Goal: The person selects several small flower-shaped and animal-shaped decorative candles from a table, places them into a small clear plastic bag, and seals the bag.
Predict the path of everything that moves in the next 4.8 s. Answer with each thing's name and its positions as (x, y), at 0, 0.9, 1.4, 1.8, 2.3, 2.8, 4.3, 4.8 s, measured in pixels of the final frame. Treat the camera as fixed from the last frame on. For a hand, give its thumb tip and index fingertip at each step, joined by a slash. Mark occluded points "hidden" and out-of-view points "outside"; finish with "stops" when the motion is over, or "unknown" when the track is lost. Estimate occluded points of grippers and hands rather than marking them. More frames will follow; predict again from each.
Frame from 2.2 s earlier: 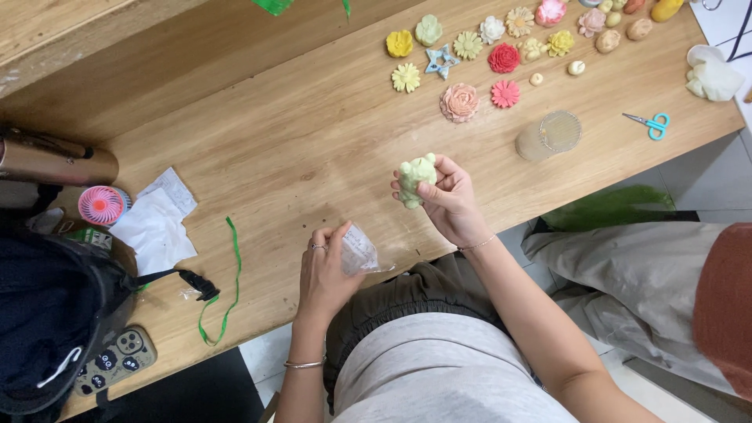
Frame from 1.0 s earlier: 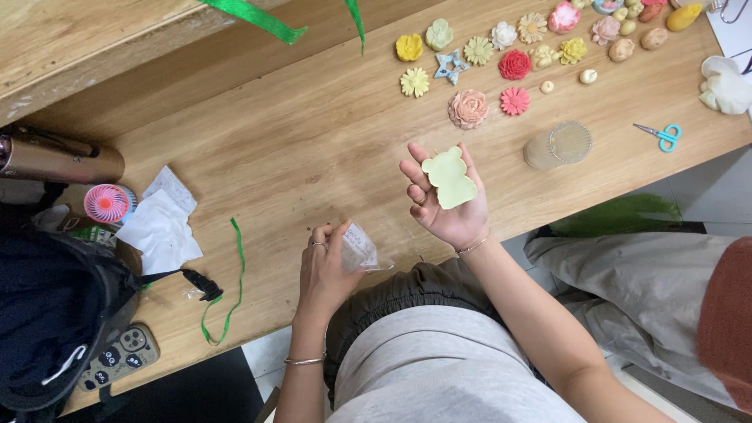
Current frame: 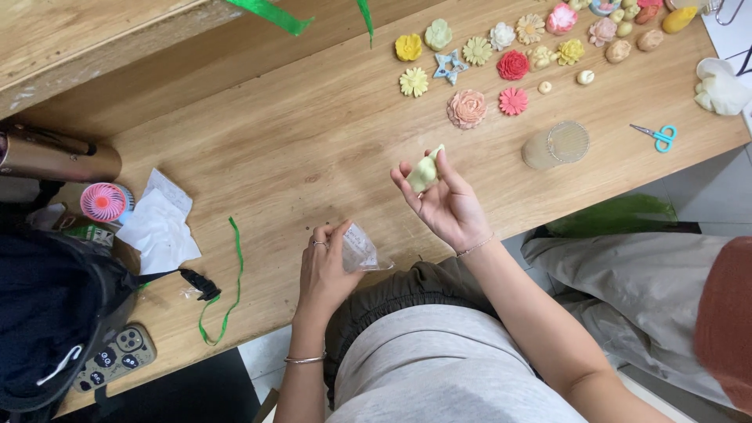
pale green bear-shaped candle: (424, 172) (410, 181) (392, 197) (384, 215) (416, 203) (489, 154) (538, 103) (525, 111)
small clear printed plastic bag: (360, 250) (338, 264) (316, 271) (308, 284) (319, 272) (404, 244) (548, 167) (522, 170)
left hand: (364, 268)/(347, 221) (339, 282)/(328, 235) (315, 290)/(308, 243) (309, 303)/(300, 255) (320, 290)/(312, 245) (404, 261)/(395, 215) (568, 181)/(535, 128) (543, 171)/(512, 133)
right hand: (451, 152)/(427, 155) (401, 201)/(411, 177) (398, 211)/(401, 194) (402, 215)/(389, 213) (424, 211)/(428, 178) (496, 169)/(493, 147) (567, 108)/(546, 100) (549, 115)/(531, 101)

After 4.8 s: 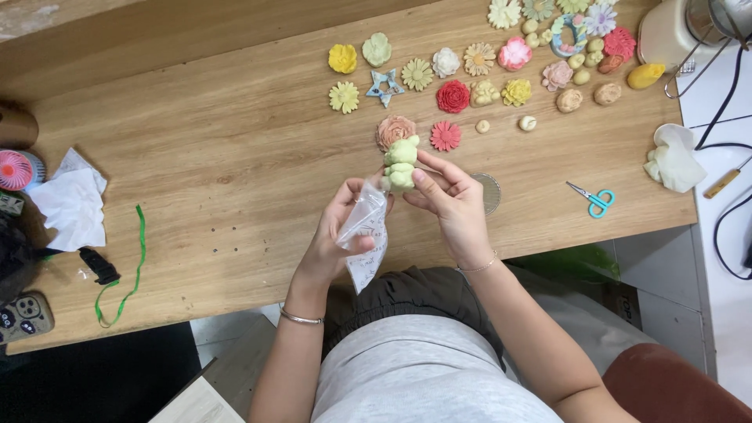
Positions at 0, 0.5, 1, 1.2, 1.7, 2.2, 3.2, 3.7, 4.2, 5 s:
pale green bear-shaped candle: (401, 165) (418, 182) (405, 202) (413, 205) (418, 205) (413, 194) (472, 185) (422, 166) (409, 180) (396, 199)
small clear printed plastic bag: (365, 234) (363, 251) (355, 255) (359, 256) (361, 258) (422, 264) (424, 283) (418, 280) (376, 238) (379, 235)
left hand: (373, 243)/(376, 187) (353, 253)/(389, 197) (344, 242)/(398, 200) (347, 240)/(400, 209) (348, 239)/(386, 226) (431, 285)/(417, 224) (427, 303)/(411, 252) (415, 304)/(404, 237) (395, 263)/(353, 211) (386, 260)/(354, 202)
right hand: (419, 175)/(413, 154) (409, 185)/(438, 142) (429, 177)/(414, 168) (434, 180)/(418, 171) (439, 181)/(427, 176) (425, 178)/(411, 163) (489, 130)/(468, 147) (453, 146)/(426, 136) (430, 171)/(403, 155) (416, 201)/(397, 176)

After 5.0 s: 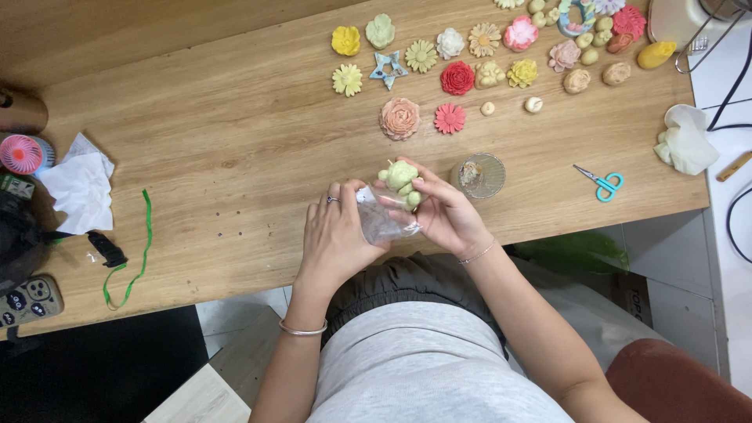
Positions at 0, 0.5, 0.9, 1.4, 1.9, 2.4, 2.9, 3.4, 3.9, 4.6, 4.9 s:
pale green bear-shaped candle: (401, 181) (395, 208) (397, 203) (397, 216) (396, 210) (396, 197) (409, 198) (408, 190) (401, 184) (410, 169) (408, 166)
small clear printed plastic bag: (383, 216) (378, 218) (379, 220) (395, 227) (398, 218) (372, 191) (377, 207) (379, 204) (380, 198) (395, 181) (392, 171)
left hand: (390, 242)/(358, 183) (388, 243)/(354, 188) (396, 243)/(365, 189) (411, 259)/(379, 189) (418, 248)/(374, 160) (358, 197)/(361, 183) (376, 223)/(376, 200) (364, 213)/(373, 197) (379, 216)/(378, 181) (350, 174)/(385, 163) (353, 176)/(379, 167)
right hand: (420, 182)/(401, 157) (411, 200)/(386, 182) (413, 189)/(389, 179) (409, 195)/(391, 193) (401, 217)/(388, 195) (428, 182)/(398, 172) (425, 219)/(412, 173) (420, 215)/(414, 174) (458, 193)/(416, 180) (437, 182)/(435, 162) (440, 177)/(433, 156)

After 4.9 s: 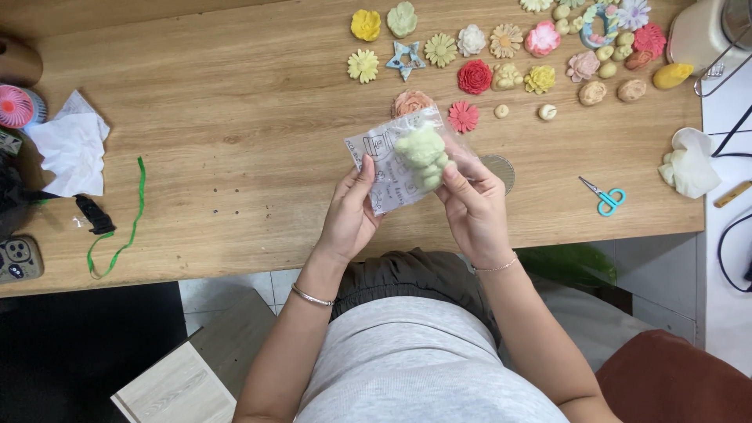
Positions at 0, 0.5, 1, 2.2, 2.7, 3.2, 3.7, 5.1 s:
pale green bear-shaped candle: (422, 156) (413, 153) (415, 160) (429, 203) (409, 188) (384, 175) (388, 195) (382, 217)
small clear printed plastic bag: (404, 160) (393, 152) (404, 156) (434, 208) (436, 195) (403, 165) (406, 169) (378, 202)
left hand: (364, 160)/(391, 155) (399, 171)/(397, 147) (411, 184)/(404, 148) (415, 213)/(430, 200) (424, 213)/(432, 188) (390, 173)/(403, 161) (324, 163)/(373, 167) (381, 234)/(373, 194)
right hand: (453, 171)/(448, 149) (449, 169)/(435, 144) (444, 208)/(440, 157) (441, 214)/(428, 157) (429, 230)/(418, 160) (454, 175)/(443, 141) (450, 157)/(463, 123) (405, 182)/(398, 185)

